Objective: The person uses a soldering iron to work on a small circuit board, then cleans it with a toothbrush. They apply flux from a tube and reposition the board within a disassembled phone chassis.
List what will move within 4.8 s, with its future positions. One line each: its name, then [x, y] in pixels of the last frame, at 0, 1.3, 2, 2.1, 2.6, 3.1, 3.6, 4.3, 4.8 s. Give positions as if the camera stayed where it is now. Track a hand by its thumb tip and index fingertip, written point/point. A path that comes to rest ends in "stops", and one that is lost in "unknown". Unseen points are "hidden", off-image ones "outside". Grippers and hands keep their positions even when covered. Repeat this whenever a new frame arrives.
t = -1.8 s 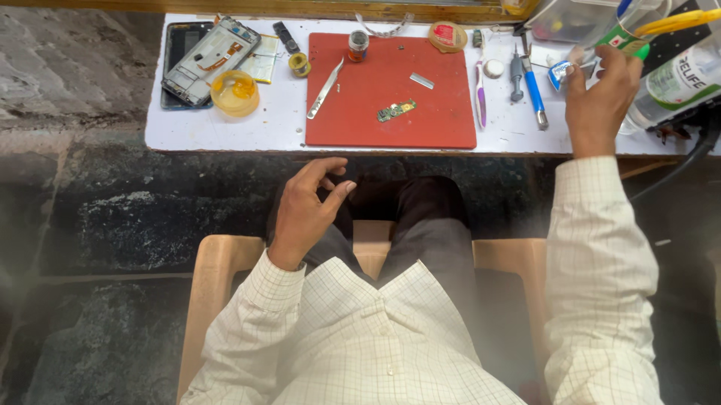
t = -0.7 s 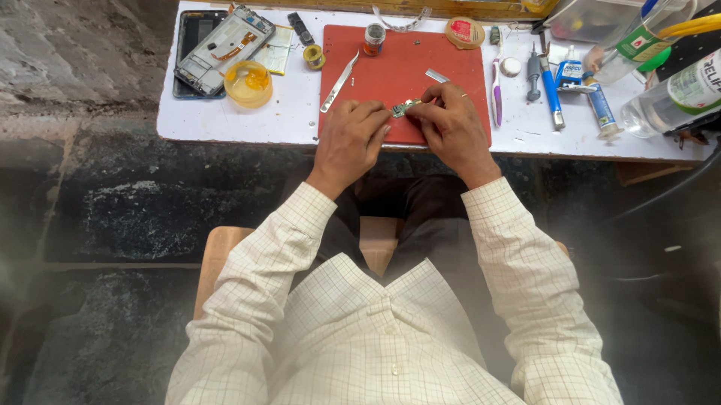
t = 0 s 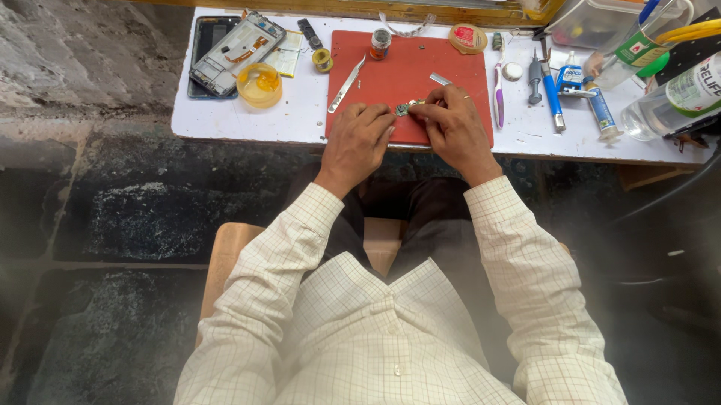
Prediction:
small green circuit board: [409, 108] [415, 117] [415, 117] [415, 117] [415, 117] [428, 125] [449, 56] outside outside
silver phone chassis with orange flex cable: [237, 53] [252, 49] [247, 16] outside [380, 111] [398, 112] [427, 57] [425, 40] [434, 20]
left hand: [391, 130]/[392, 117] [263, 68]/[221, 55] [265, 50]/[227, 28] [270, 40]/[229, 4] [372, 160]/[359, 111] [397, 163]/[370, 117] [441, 95]/[394, 59] [423, 28]/[418, 3] [426, 19]/outside
right hand: [426, 118]/[415, 107] [567, 39]/[589, 10] outside outside [510, 67]/[515, 44] [425, 131]/[430, 120] [461, 66]/[468, 63] outside outside

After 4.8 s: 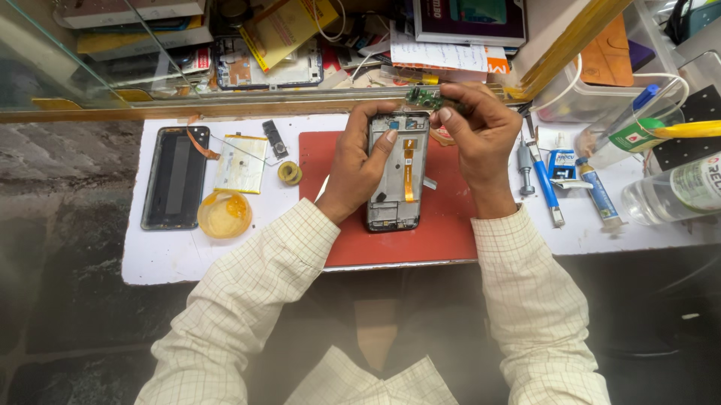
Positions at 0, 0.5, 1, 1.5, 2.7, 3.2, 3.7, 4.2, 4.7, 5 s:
small green circuit board: [428, 98] [400, 123] [400, 124] [399, 127] [400, 129] [410, 143] [422, 157] [427, 158] [453, 116] [455, 109]
silver phone chassis with orange flex cable: [398, 171] [395, 176] [395, 176] [395, 176] [396, 177] [405, 180] [419, 158] [425, 160] [428, 148] [410, 141]
left hand: [394, 135]/[393, 110] [383, 127]/[391, 113] [378, 124]/[391, 113] [376, 125]/[387, 109] [380, 129]/[387, 117] [391, 150]/[385, 117] [402, 160]/[408, 146] [406, 160]/[412, 147] [400, 150]/[396, 114] [388, 129]/[387, 98]
right hand: [442, 111]/[444, 91] [408, 136]/[408, 111] [402, 141]/[404, 110] [403, 142]/[407, 108] [409, 140]/[415, 126] [431, 144]/[434, 134] [432, 153]/[449, 146] [430, 165]/[442, 144] [467, 122]/[467, 124] [468, 125]/[457, 124]

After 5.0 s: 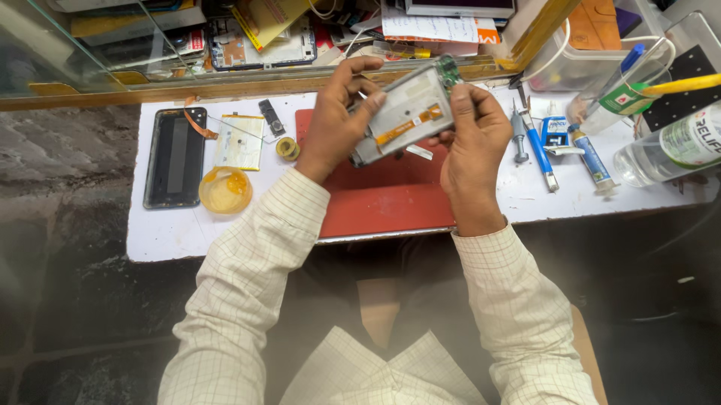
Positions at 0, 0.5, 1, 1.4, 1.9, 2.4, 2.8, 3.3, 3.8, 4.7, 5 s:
small green circuit board: [448, 75] [421, 57] [431, 78] [418, 107] [380, 141] [389, 144] [390, 142] [394, 119] [395, 110] [392, 103] [396, 103]
silver phone chassis with orange flex cable: [406, 110] [384, 94] [388, 108] [393, 148] [374, 184] stops
left hand: [383, 99]/[380, 66] [357, 80]/[363, 66] [365, 91]/[373, 77] [360, 144]/[367, 121] [365, 188]/[352, 175] [379, 145]/[380, 136] [380, 141]/[380, 137] [386, 118]/[391, 109] [388, 101]/[390, 96] [394, 95]/[394, 83] [393, 94]/[396, 87]
right hand: [462, 88]/[451, 89] [400, 155]/[403, 150] [488, 163]/[496, 155] [479, 165]/[481, 157] [479, 169]/[481, 161] [476, 170]/[478, 162] [477, 167]/[478, 160] [419, 100]/[418, 82] [414, 81]/[409, 68] [407, 95]/[408, 82] [405, 99]/[406, 84]

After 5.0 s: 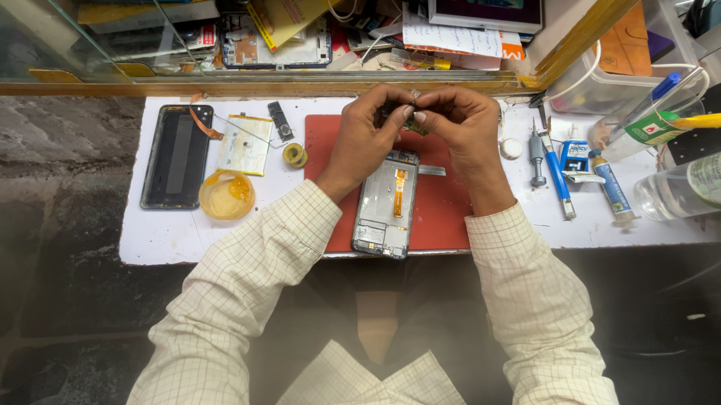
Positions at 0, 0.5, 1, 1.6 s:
right hand: [420, 115]/[423, 101] [429, 106]/[436, 97] [423, 112]/[434, 95] [425, 109]/[430, 78]

